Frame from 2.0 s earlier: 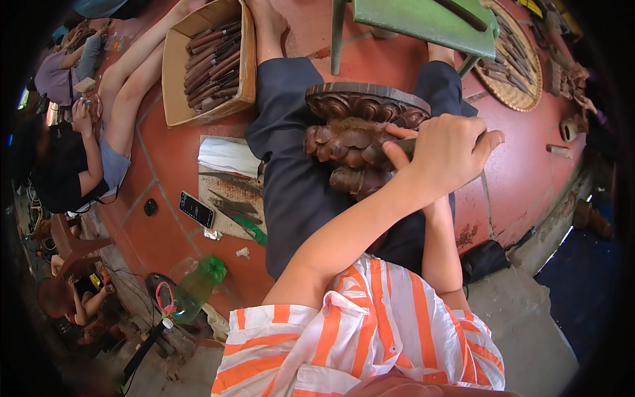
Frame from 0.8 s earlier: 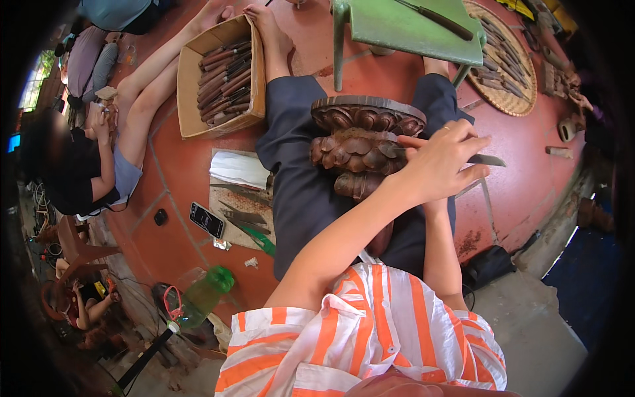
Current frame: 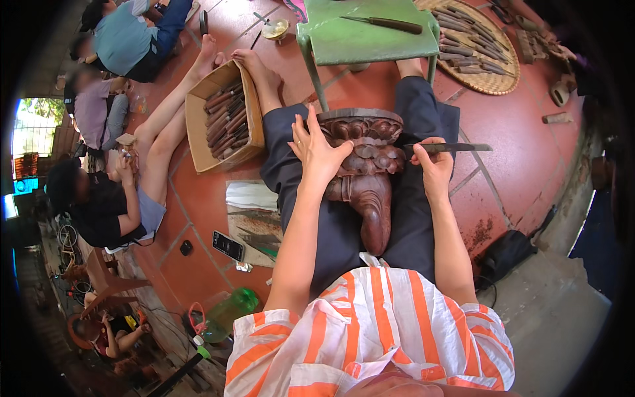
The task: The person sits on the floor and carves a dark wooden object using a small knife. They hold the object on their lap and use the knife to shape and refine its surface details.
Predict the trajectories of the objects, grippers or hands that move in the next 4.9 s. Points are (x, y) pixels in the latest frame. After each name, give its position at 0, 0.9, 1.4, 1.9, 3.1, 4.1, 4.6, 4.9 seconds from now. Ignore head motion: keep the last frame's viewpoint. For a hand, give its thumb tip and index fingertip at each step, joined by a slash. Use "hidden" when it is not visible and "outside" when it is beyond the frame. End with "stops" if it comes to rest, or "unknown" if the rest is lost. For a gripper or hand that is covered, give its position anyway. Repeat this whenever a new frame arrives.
flat steel carving knife: (449, 147) (383, 99) (396, 99) (397, 96) (400, 104) (419, 160) (425, 156) (421, 155)
left hand: (348, 144)/(309, 108) (382, 110)/(373, 102) (391, 108)/(382, 104) (395, 108)/(382, 108) (394, 113)/(382, 112) (312, 126)/(311, 123) (342, 121)/(321, 114) (341, 121)/(317, 114)
right hand: (418, 144)/(419, 143) (354, 146)/(378, 105) (354, 135)/(378, 113) (353, 149)/(376, 107) (355, 135)/(379, 110) (422, 146)/(405, 145) (429, 143)/(410, 143) (425, 140)/(410, 145)

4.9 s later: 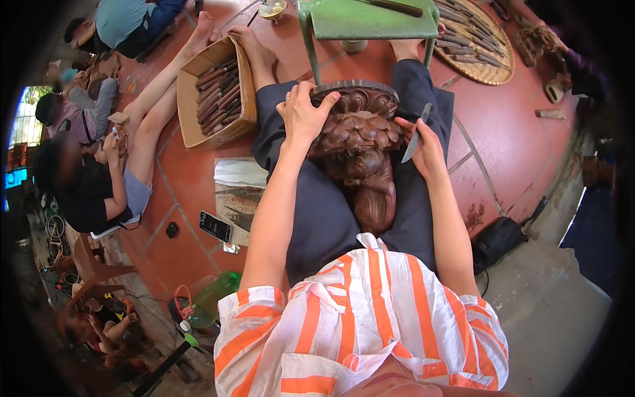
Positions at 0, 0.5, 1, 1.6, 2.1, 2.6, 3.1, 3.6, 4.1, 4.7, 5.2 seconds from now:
dark carved wooden statue: (361, 147) (360, 147) (356, 146) (357, 148) (357, 147) (353, 141) (352, 137) (352, 136) (355, 140) (359, 146) (360, 148)
flat steel carving knife: (417, 133) (418, 127) (421, 124) (418, 123) (417, 121) (411, 123) (405, 124) (403, 121) (410, 135) (430, 121) (426, 116)
left hand: (338, 95)/(313, 88) (337, 94)/(314, 88) (331, 93)/(321, 87) (294, 105)/(304, 100) (292, 103)/(303, 104) (293, 122)/(295, 114) (298, 122)/(303, 118) (298, 118)/(305, 116) (311, 119)/(304, 121) (347, 63)/(333, 65) (345, 62)/(335, 77)
right hand: (421, 119)/(406, 123) (417, 118)/(406, 117) (420, 116)/(410, 116) (419, 114)/(410, 114) (421, 109)/(411, 117) (411, 110)/(407, 122) (402, 115)/(390, 112) (400, 111)/(391, 113) (416, 115)/(410, 120) (407, 122)/(406, 119) (392, 120)/(394, 120)

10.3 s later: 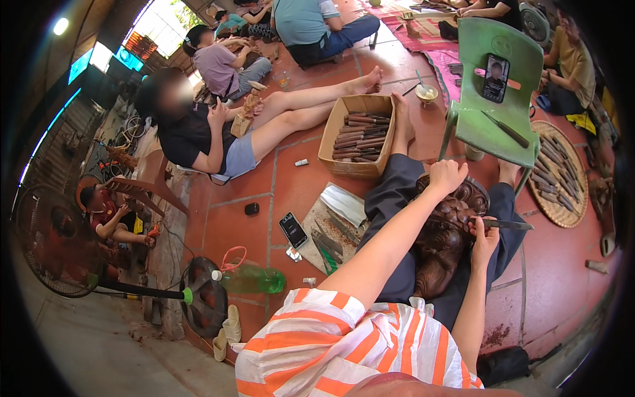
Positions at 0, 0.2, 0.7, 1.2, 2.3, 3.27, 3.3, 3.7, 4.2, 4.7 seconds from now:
flat steel carving knife: (502, 224) (501, 224) (496, 218) (501, 224) (501, 224) (500, 203) (499, 201) (502, 211) (494, 230) (500, 227)
right hand: (480, 218)/(480, 219) (479, 218)/(479, 218) (474, 215)/(474, 216) (479, 218)/(479, 219) (479, 218)/(479, 219) (467, 210)/(466, 204) (467, 209)/(466, 204) (468, 211)/(470, 202) (463, 214)/(466, 215) (469, 213)/(469, 211)

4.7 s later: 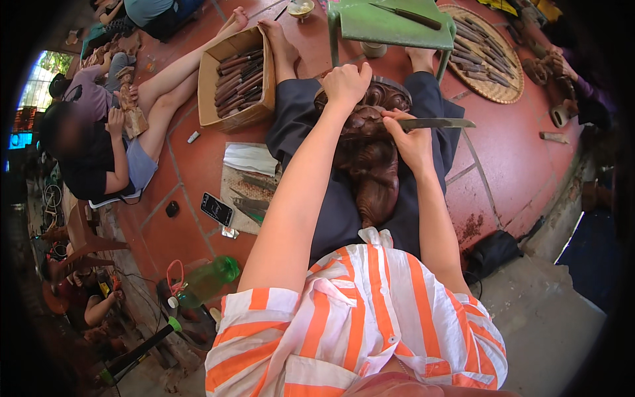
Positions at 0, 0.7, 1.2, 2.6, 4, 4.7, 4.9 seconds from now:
flat steel carving knife: (433, 123) (436, 119) (432, 122) (435, 122) (431, 113) (431, 110) (436, 107)

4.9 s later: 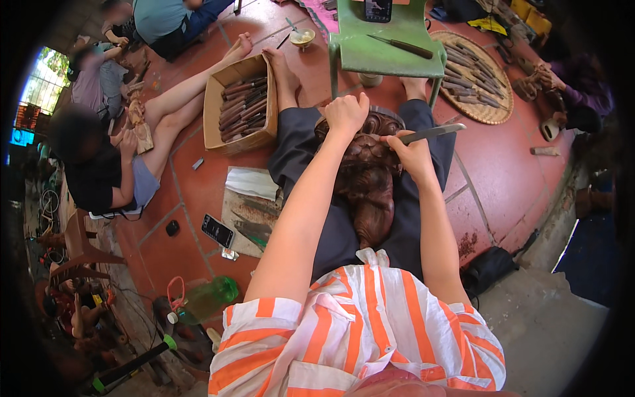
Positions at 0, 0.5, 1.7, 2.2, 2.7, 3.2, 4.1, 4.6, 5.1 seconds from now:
flat steel carving knife: (429, 133) (419, 134) (432, 132) (419, 138) (422, 140) (413, 141) (419, 144) (370, 172) (238, 183)
left hand: (363, 93)/(353, 106) (364, 92)/(353, 105) (365, 92)/(355, 106) (360, 94)/(350, 107) (357, 96)/(347, 108) (355, 93)/(344, 106) (360, 93)/(349, 101) (367, 185)/(372, 186) (240, 186)/(246, 184)
right hand: (388, 138)/(388, 142) (380, 139)/(384, 139) (390, 138)/(391, 141) (378, 144)/(380, 144) (383, 142)/(384, 148) (377, 142)/(379, 142) (381, 143)/(382, 139) (345, 217)/(344, 215) (419, 160)/(415, 165)

